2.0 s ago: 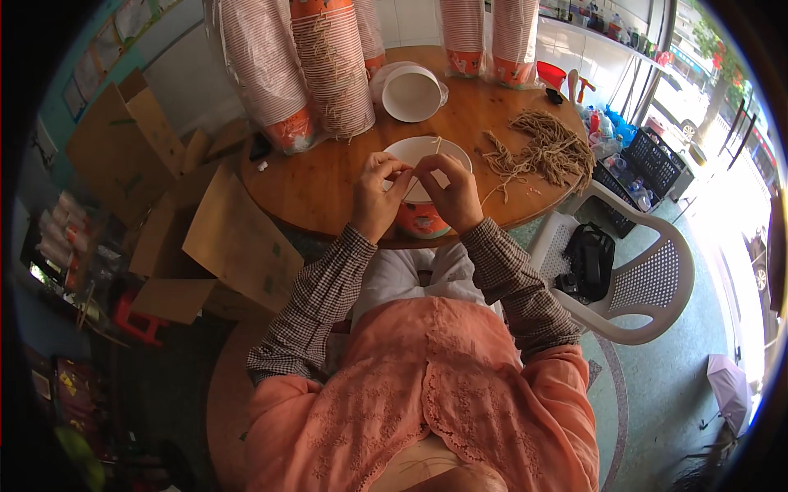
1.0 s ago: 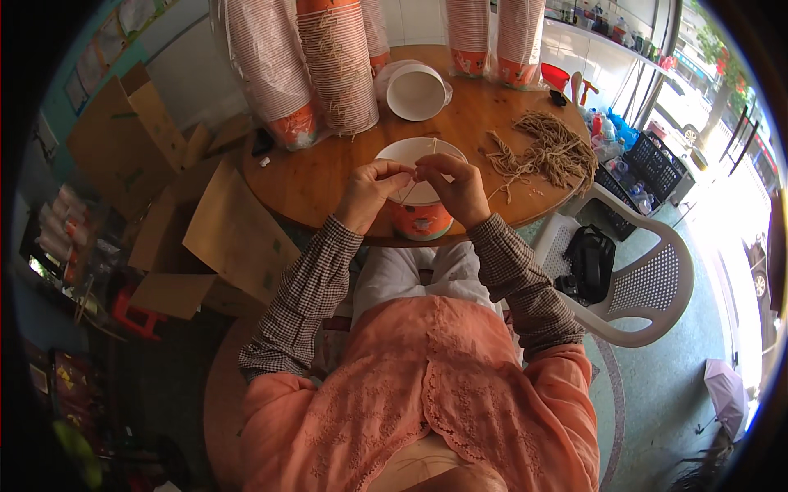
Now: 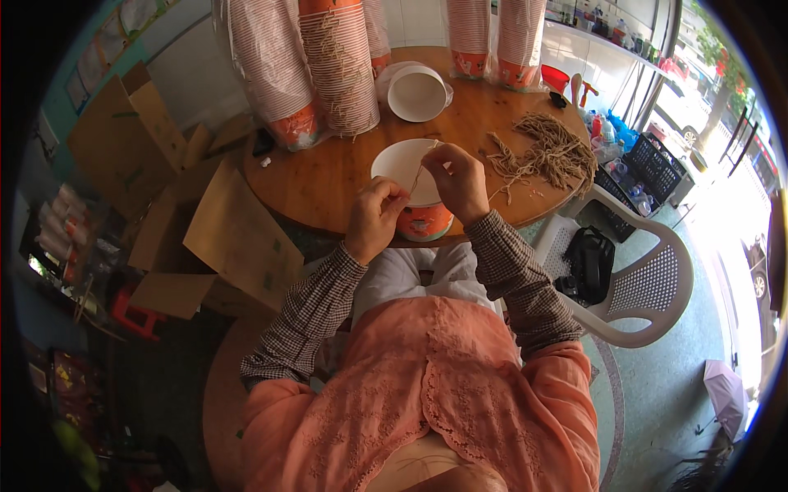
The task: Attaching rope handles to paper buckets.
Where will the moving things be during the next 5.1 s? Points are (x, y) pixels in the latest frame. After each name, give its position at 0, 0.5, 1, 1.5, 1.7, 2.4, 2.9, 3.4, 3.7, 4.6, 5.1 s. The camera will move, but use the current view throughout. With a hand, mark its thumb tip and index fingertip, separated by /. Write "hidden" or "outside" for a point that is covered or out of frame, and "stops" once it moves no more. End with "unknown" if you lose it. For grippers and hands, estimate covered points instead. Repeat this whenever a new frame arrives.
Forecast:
orange paper bucket: (421, 191) (421, 193) (428, 199) (433, 201) (434, 200) (427, 186) (415, 175) (409, 168) (412, 153) outside outside
piece of twine: (417, 175) (420, 168) (413, 173) (415, 169) (417, 168) (435, 167) (416, 189) (424, 176) (410, 132) hidden hidden
left hand: (405, 197)/(403, 193) (422, 171)/(419, 170) (412, 165)/(415, 171) (418, 168)/(414, 168) (416, 182)/(411, 183) (414, 206)/(407, 199) (378, 180)/(379, 172) (405, 183)/(401, 170) (390, 144)/(384, 140) outside (290, 14)/(293, 16)
right hand: (429, 162)/(432, 159) (431, 161)/(429, 155) (426, 170)/(425, 165) (428, 160)/(428, 155) (436, 149)/(436, 145) (470, 130)/(471, 126) (452, 210)/(441, 193) (443, 226)/(436, 204) (480, 171)/(457, 192) (617, 142)/(579, 177) (618, 146)/(584, 188)

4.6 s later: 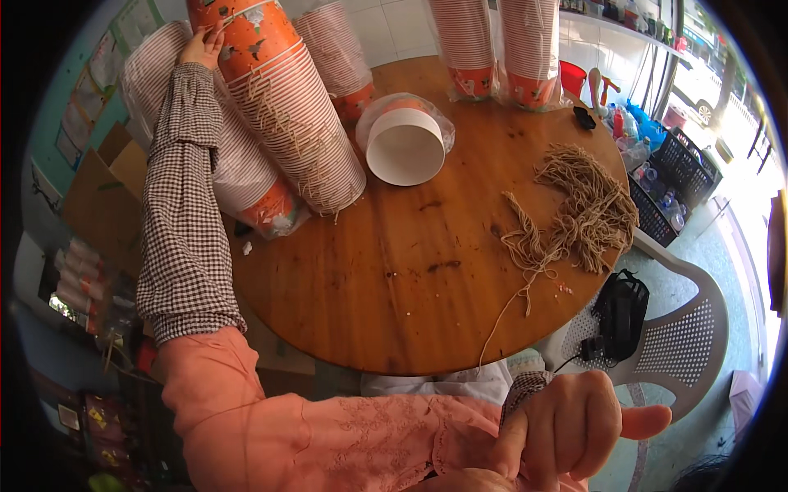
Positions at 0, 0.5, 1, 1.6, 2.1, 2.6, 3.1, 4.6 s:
orange paper bucket: (246, 34) (246, 39) (251, 58) stops
orange paper bucket: (405, 149) (405, 149) (405, 149) (405, 149) (405, 149) (411, 152) (411, 153) (406, 182)
piece of twine: (501, 316) (501, 316) (501, 316) (501, 316) (476, 190) (482, 167) (503, 203) (497, 216)
left hand: (201, 27)/(202, 26) (228, 72)/(233, 73) (384, 223)/(387, 233) (393, 262)/(400, 268) (387, 210)/(391, 211) (389, 176)/(384, 179) (389, 178)/(381, 179) (386, 209)/(382, 203)
right hand: (677, 414)/(585, 480) (666, 452)/outside outside (498, 366)/(486, 354) (483, 196)/(481, 196) (488, 168)/(487, 169) (467, 155)/(465, 154) (466, 180)/(462, 184)

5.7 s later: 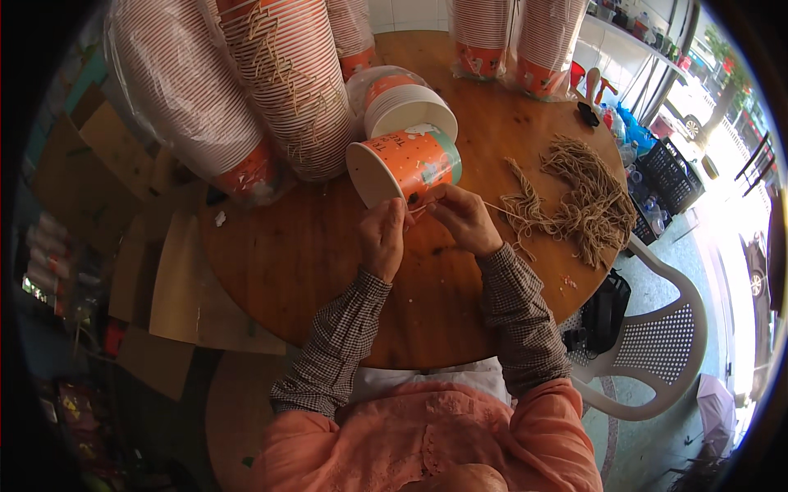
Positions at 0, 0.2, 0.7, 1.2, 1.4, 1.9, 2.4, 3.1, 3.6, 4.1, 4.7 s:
piece of twine: (495, 208) (494, 208) (494, 206) (493, 208) (492, 209) (434, 196) (479, 209) (481, 205) stops
left hand: (396, 199)/(408, 222) (407, 203)/(403, 218) (409, 206)/(405, 205) (408, 204)/(404, 206) (410, 204)/(403, 199) (416, 224)/(408, 197) (414, 210)/(406, 196) (413, 211)/(409, 200) (403, 203)/(409, 202) (398, 199)/(403, 196) (397, 200)/(399, 194)
right hand: (431, 206)/(427, 204) (430, 207)/(426, 204) (425, 207)/(425, 199) (421, 208)/(420, 205) (423, 205)/(422, 203) (447, 184)/(444, 183) (421, 208)/(426, 202) (419, 210)/(423, 200) (422, 209)/(423, 195) stops

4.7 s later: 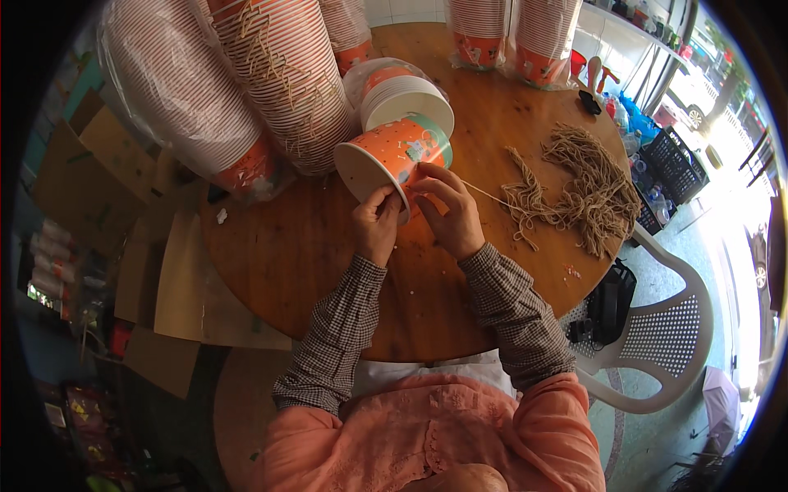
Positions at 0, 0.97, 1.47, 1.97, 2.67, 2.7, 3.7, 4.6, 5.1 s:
orange paper bucket: (392, 162) (392, 173) (368, 191) (354, 203) (345, 184) (346, 184) (355, 187) stops
piece of twine: (480, 192) (424, 188) (420, 189) (425, 203) (485, 211) (486, 211) (437, 198) (428, 187) (421, 199)
left hand: (397, 192)/(399, 186) (374, 189)/(376, 185) (377, 200)/(377, 198) (410, 209)/(413, 201) (408, 196)/(401, 186) (409, 196)/(402, 187) (429, 211)/(431, 202) (415, 198)/(417, 203) (419, 200)/(423, 203)
right hand: (421, 201)/(418, 186) (435, 190)/(434, 177) (428, 193)/(427, 188) (433, 188)/(432, 188) (423, 200)/(421, 188) (422, 200)/(420, 190) (441, 184)/(438, 209) (445, 195)/(442, 186) (432, 202)/(432, 196)

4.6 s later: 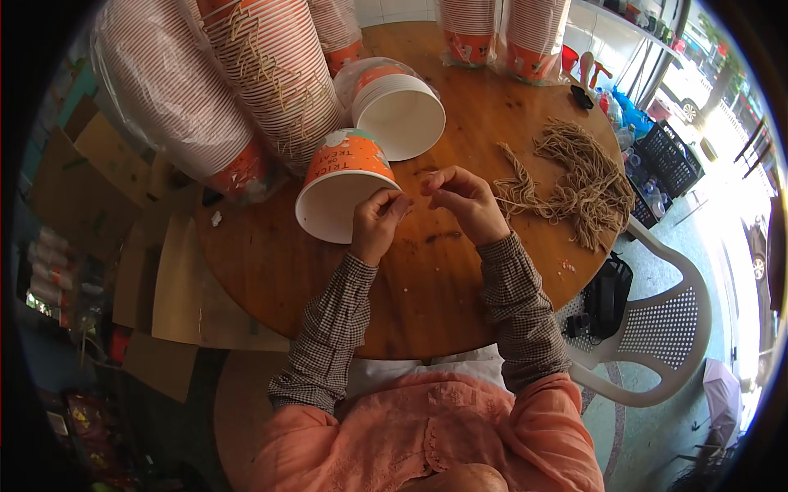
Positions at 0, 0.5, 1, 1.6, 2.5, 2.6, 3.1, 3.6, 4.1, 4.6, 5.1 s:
orange paper bucket: (346, 186) (349, 188) (344, 195) (357, 199) (364, 198) (362, 198) (364, 199) (356, 201) (360, 200) stops
piece of twine: (420, 184) (413, 196) (418, 189) (427, 186) (423, 196) (425, 193) (422, 198) (427, 201) (424, 204) (420, 201) (421, 199)
left hand: (407, 196)/(409, 200) (411, 198)/(415, 200) (409, 195)/(403, 188) (416, 198)/(412, 191) (423, 203)/(431, 201) (420, 200)/(430, 199) (413, 195)/(419, 191) (425, 204)/(422, 195) (417, 206)/(419, 205) (407, 202)/(418, 198) (414, 200)/(420, 195)
right hand: (436, 192)/(434, 183) (424, 199)/(424, 193) (434, 186)/(434, 180) (454, 182)/(451, 178) (428, 199)/(427, 194) (430, 193)/(427, 190) (431, 203)/(434, 201) (434, 205)/(436, 201) (434, 206)/(434, 202) (424, 206)/(423, 196) (428, 200)/(426, 195)

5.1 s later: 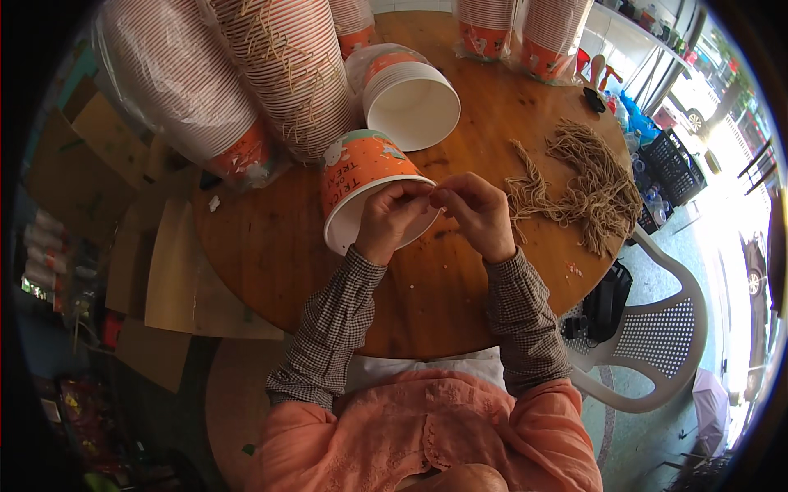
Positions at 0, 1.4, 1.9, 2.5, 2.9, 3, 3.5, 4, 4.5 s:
orange paper bucket: (374, 189) (370, 193) (381, 195) (430, 273) (430, 271) (431, 268) (442, 275) (491, 269) (465, 289)
piece of twine: (433, 193) (441, 192) (442, 174) (434, 192) (443, 183) (457, 180) (509, 159) (528, 185) (500, 274)
left hand: (426, 194)/(432, 188) (418, 192)/(417, 187) (395, 181)/(408, 155) (427, 181)/(424, 163) (445, 179)/(438, 178) (447, 190)/(439, 190) (452, 207)/(446, 199) (477, 234)/(482, 225) (481, 351)/(475, 342)
right hand: (442, 195)/(439, 189) (460, 182)/(460, 191) (469, 162)/(472, 170) (431, 155)/(432, 154) (442, 143)/(441, 125) (453, 126)/(453, 110) (535, 94)/(526, 83) (542, 134)/(526, 107) (547, 313)/(532, 290)

